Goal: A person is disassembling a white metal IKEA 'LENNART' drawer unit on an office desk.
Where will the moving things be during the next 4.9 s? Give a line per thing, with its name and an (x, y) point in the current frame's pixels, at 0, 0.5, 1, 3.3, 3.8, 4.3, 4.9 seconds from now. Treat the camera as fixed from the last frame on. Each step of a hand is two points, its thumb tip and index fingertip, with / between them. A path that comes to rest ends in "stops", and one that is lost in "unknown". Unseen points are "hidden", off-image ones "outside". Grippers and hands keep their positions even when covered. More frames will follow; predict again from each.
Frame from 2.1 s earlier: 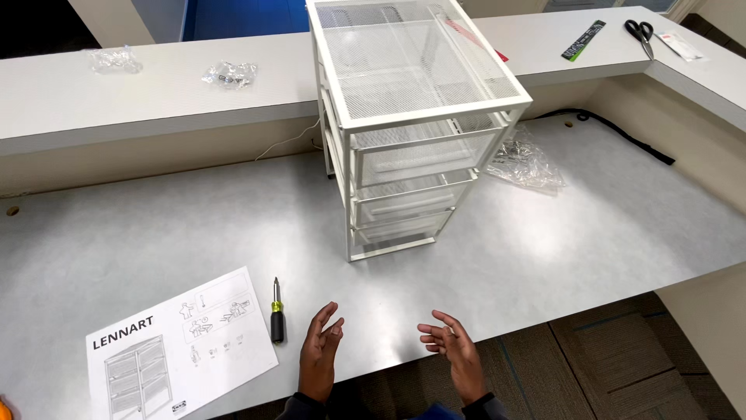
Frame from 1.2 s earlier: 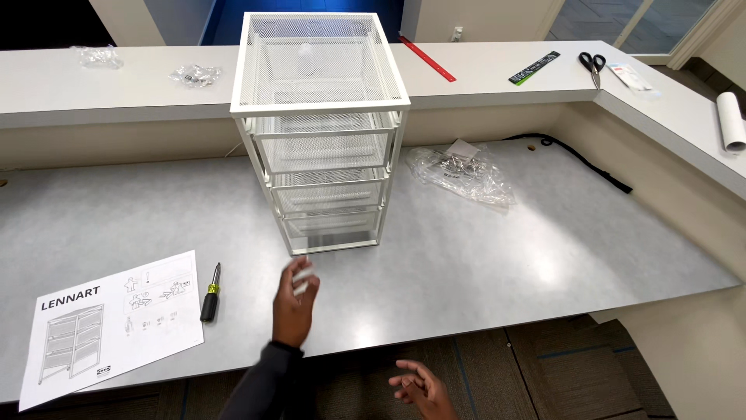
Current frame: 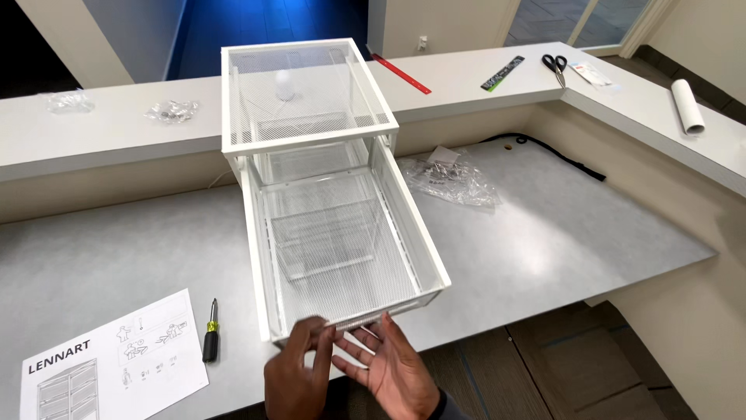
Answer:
white mesh drawer: (338, 245) (385, 302) (423, 347) (615, 233) (636, 227) (637, 216) (637, 216)
white mesh drawer: (315, 167) (315, 167) (315, 167) (315, 167) (315, 167) (309, 198) (317, 232)

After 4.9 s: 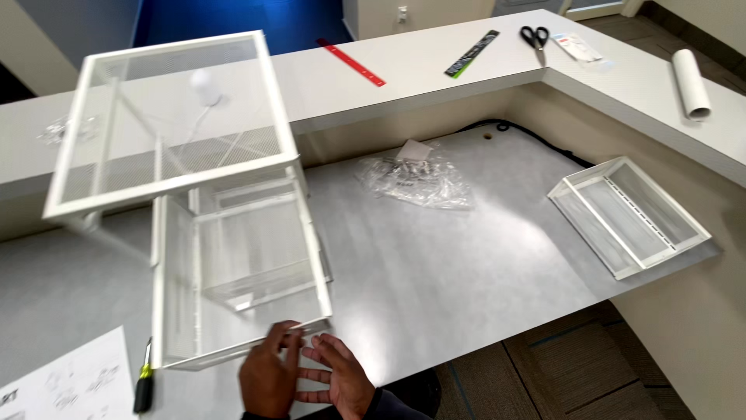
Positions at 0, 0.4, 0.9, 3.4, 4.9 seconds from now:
white mesh drawer: (239, 274) (263, 316) (331, 364) (557, 244) (561, 236)
white mesh drawer: (245, 201) (245, 201) (245, 201) (292, 207) (330, 367)
left hand: (294, 333)/(294, 326) (328, 403)/(321, 393) outside (267, 283)/(263, 286) (289, 410)/(265, 377)
right hand: (314, 340)/(311, 339) (311, 382)/(321, 403) outside/(396, 418) (564, 303)/(584, 314) outside/(386, 416)

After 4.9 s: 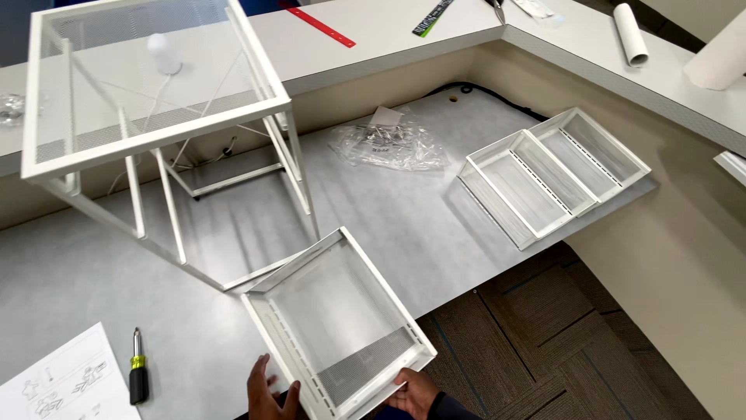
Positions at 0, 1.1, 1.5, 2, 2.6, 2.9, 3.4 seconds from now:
white metal drawer unit frame: (181, 146) (181, 146) (181, 146) (181, 146) (181, 146) (223, 142) (217, 145)
white mesh drawer: (338, 327) (446, 240) (458, 220) (471, 221) (462, 218) stops
left hand: (296, 380)/(267, 354) (411, 279)/(402, 277) (422, 261)/(418, 252) (355, 300)/(351, 294) (158, 294)/(163, 292) (177, 216)/(172, 220) (213, 227)/(219, 230)
right hand: (397, 382)/(388, 373) (475, 291)/(472, 294) (492, 263)/(490, 271) (482, 284)/(478, 291) (337, 275)/(342, 266) (250, 228)/(258, 212) (145, 173)/(158, 160)

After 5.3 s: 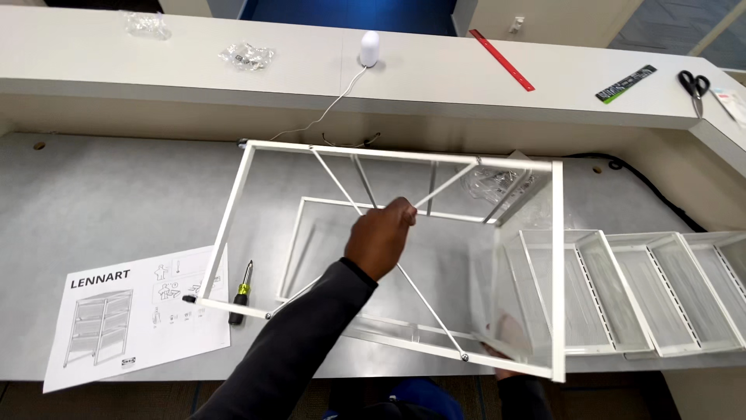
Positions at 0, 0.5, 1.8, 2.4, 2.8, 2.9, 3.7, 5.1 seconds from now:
white metal drawer unit frame: (390, 257) (396, 253) (405, 263) (401, 268) (414, 259) (415, 258) (416, 246) (437, 230)
black caster wheel: (189, 300) (216, 315) (274, 322) (254, 303) (180, 335) (197, 340) (189, 313) (189, 313)
black caster wheel: (242, 144) (259, 157) (249, 185) (249, 185) (249, 185) (249, 185) (249, 185) (288, 165)
left hand: (409, 210)/(407, 225) (427, 214)/(422, 230) (280, 310)/(265, 293) (250, 294)/(263, 309) (162, 316)/(187, 331) (184, 326)/(205, 337) (251, 260)/(255, 260) (323, 165)/(327, 185)
right hand: (475, 337)/(490, 319) (500, 310)/(496, 304) (339, 354)/(328, 356) (292, 324)/(292, 293) (330, 312)/(334, 276) (330, 309)/(336, 271) (316, 314)/(325, 270) (330, 215)/(331, 174)

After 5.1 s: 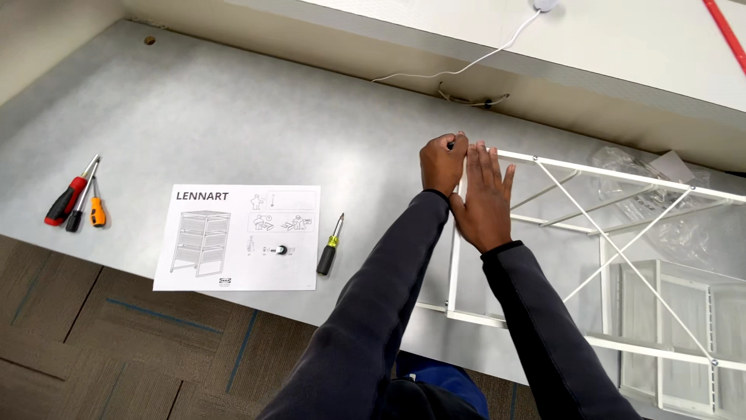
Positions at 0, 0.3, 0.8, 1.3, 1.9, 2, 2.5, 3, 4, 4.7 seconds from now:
white metal drawer unit frame: (594, 257) (595, 250) (594, 248) (581, 251) (571, 254) (570, 258) (586, 266) (584, 276) (600, 269) (600, 269)
black caster wheel: (450, 145) (445, 146) (446, 142) (366, 185) (263, 248) (258, 243) stops
black and yellow-green screwdriver: (331, 246) (331, 246) (331, 246) (331, 246) (331, 246) (331, 246) (334, 249) (336, 248) (603, 373) (624, 340)
left hand: (460, 135)/(459, 160) (458, 137)/(460, 161) (460, 135)/(463, 157) (368, 175)/(374, 180) (272, 239)/(269, 249) (285, 239)/(276, 248) (336, 264)/(324, 259) (342, 261)/(326, 258) (612, 382)/(582, 332) (623, 332)/(631, 306)
right hand: (455, 197)/(469, 149) (457, 196)/(469, 150) (461, 195)/(473, 149) (461, 188)/(477, 146) (468, 184)/(482, 147) (469, 182)/(484, 145) (472, 264)/(486, 240) (457, 313)/(456, 295) (515, 354)/(516, 345) (547, 313)/(553, 295)

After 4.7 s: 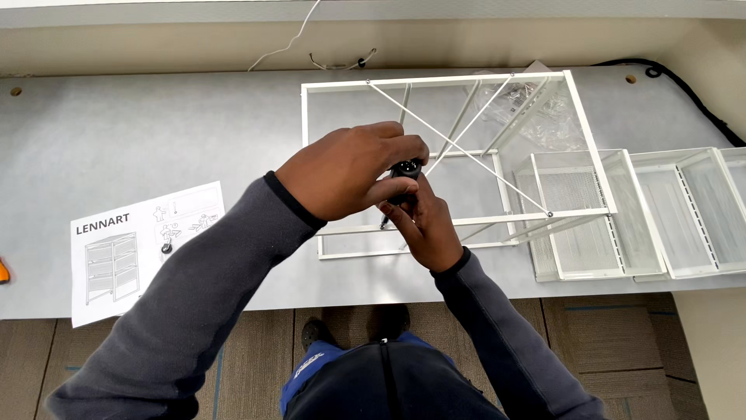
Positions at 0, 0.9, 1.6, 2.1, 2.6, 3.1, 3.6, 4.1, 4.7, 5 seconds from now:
black and yellow-green screwdriver: (400, 187) (392, 200) (387, 205) (383, 202) (384, 198) (380, 184) (378, 190) (368, 180) (372, 187) (375, 184)
left hand: (413, 185)/(420, 164) (392, 199)/(398, 174) (390, 202)/(397, 186) (403, 179)/(381, 165) (374, 208)/(393, 178) (402, 179)/(382, 159) (377, 195)/(394, 182) (394, 196)/(378, 171) (391, 201)/(395, 173) (389, 201)/(374, 171)
right hand: (385, 204)/(392, 189) (386, 208)/(373, 194) (382, 212)/(374, 200) (370, 226)/(369, 192) (368, 218)/(369, 189) (360, 210)/(360, 210) (371, 209)/(375, 156) (371, 223)/(375, 150) (364, 216)/(370, 146) (370, 216)/(374, 150)

